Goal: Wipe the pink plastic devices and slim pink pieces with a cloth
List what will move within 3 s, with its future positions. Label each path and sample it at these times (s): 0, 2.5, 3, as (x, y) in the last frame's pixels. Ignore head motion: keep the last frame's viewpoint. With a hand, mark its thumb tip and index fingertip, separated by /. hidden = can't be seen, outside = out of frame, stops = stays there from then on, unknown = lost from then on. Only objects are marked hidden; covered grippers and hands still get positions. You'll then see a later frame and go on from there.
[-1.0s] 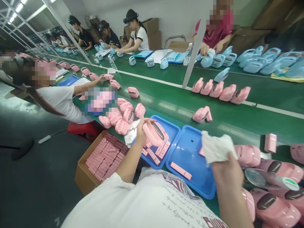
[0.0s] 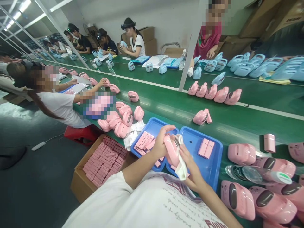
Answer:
white wiping cloth: (181, 161) (204, 144) (195, 142)
pink plastic device with handle: (172, 150) (182, 153) (186, 161)
right hand: (181, 174)/(180, 149) (198, 146)/(189, 135) (199, 148)/(186, 137)

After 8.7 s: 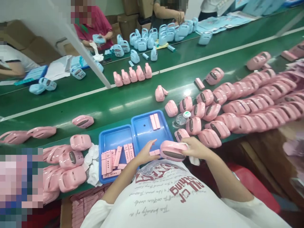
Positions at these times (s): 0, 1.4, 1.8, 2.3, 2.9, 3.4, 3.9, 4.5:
white wiping cloth: (194, 158) (183, 139) (163, 144) (164, 145) (169, 142) (167, 141) (164, 142) (164, 143)
pink plastic device with handle: (173, 151) (197, 148) stops
slim pink plastic piece: hidden (122, 149) (133, 155) (127, 134) (120, 127) (121, 122) (131, 131) (128, 136)
left hand: (160, 157)/(158, 140) (123, 149)/(125, 149) (128, 153)/(137, 149) (129, 139)/(127, 134) (121, 125)/(119, 126) (125, 122)/(125, 121) (125, 133)/(134, 126) (118, 131)/(136, 129)
right hand: (181, 150)/(185, 151) (181, 134)/(179, 129) (162, 136)/(159, 134) (164, 139)/(162, 137) (169, 136)/(167, 133) (168, 135)/(166, 132) (166, 136)/(164, 134) (167, 137)/(164, 135)

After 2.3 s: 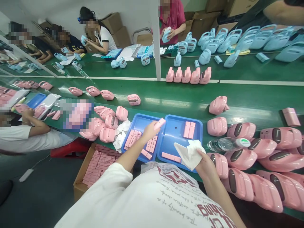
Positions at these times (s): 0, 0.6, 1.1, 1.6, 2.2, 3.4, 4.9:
white wiping cloth: (191, 154) (198, 155) (196, 153) (193, 152) (192, 153) (192, 150) (189, 139)
slim pink plastic piece: (159, 124) (153, 115) (159, 111) (172, 123) (168, 125) (181, 127) (181, 127)
slim pink plastic piece: (153, 144) (153, 144) (153, 144) (153, 144) (153, 144) (153, 144) (172, 147)
left hand: (160, 129)/(159, 124) (155, 114)/(153, 114) (165, 112)/(163, 112) (171, 121)/(178, 120) (164, 116)/(179, 123) (165, 135)/(164, 130) (176, 149)/(179, 139)
right hand: (195, 148)/(192, 145) (201, 149)/(200, 145) (200, 148)/(198, 143) (198, 147)/(196, 144) (198, 149)/(195, 144) (195, 148)/(191, 146) (194, 142)/(186, 141)

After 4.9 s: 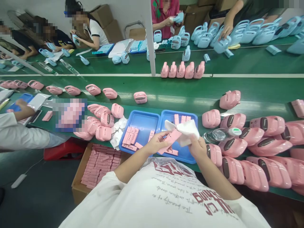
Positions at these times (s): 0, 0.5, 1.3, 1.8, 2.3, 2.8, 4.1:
white wiping cloth: (185, 131) (199, 123) (203, 126) (189, 122) (197, 123) (211, 117) (212, 142)
slim pink plastic piece: (170, 141) (170, 135) (170, 135) (173, 132) (170, 135) (176, 133) (156, 110)
left hand: (173, 142)/(176, 133) (171, 145)/(172, 129) (174, 139)/(173, 127) (179, 139)/(173, 121) (175, 135)/(174, 127) (176, 128)/(179, 133) (159, 110)/(156, 108)
right hand: (190, 134)/(182, 134) (199, 124)/(195, 125) (196, 123)/(195, 129) (182, 122)/(181, 130) (193, 118)/(193, 124) (220, 116)/(199, 111) (229, 135)/(216, 134)

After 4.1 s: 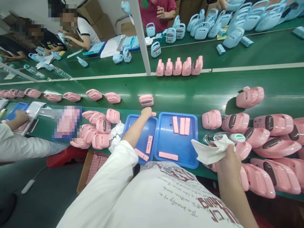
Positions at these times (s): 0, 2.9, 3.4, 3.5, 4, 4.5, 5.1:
white wiping cloth: (212, 150) (196, 132) (180, 101) (180, 102) (185, 111) (175, 123) (166, 157)
pink plastic device with handle: (214, 165) (190, 132) (176, 99) (175, 98) (183, 100) stops
pink plastic device with handle: (146, 100) (146, 100) (153, 95) (154, 95) (153, 98) (163, 134) hidden
slim pink plastic piece: (152, 114) (169, 99) (174, 100) stops
left hand: (156, 114)/(153, 112) (173, 98)/(172, 98) (152, 103)/(148, 98) (150, 102)/(144, 98) (149, 98)/(149, 99) (157, 120)/(160, 123) (164, 132)/(169, 133)
right hand: (231, 143)/(217, 140) (194, 132)/(194, 132) (178, 97)/(179, 99) (178, 97)/(179, 98) (188, 105)/(186, 107) (176, 131)/(175, 120) (186, 132)/(169, 130)

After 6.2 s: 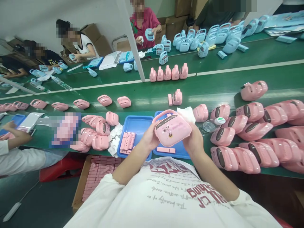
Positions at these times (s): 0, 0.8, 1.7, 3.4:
white wiping cloth: (186, 115) hidden (191, 157) (177, 121)
pink plastic device with handle: (171, 129) (172, 125) (187, 152) (202, 142)
slim pink plastic piece: (147, 139) (147, 139) (147, 139) (165, 140)
left hand: (162, 119)/(166, 114) (163, 120)/(171, 117) (186, 150)/(192, 146) (164, 134)/(172, 138)

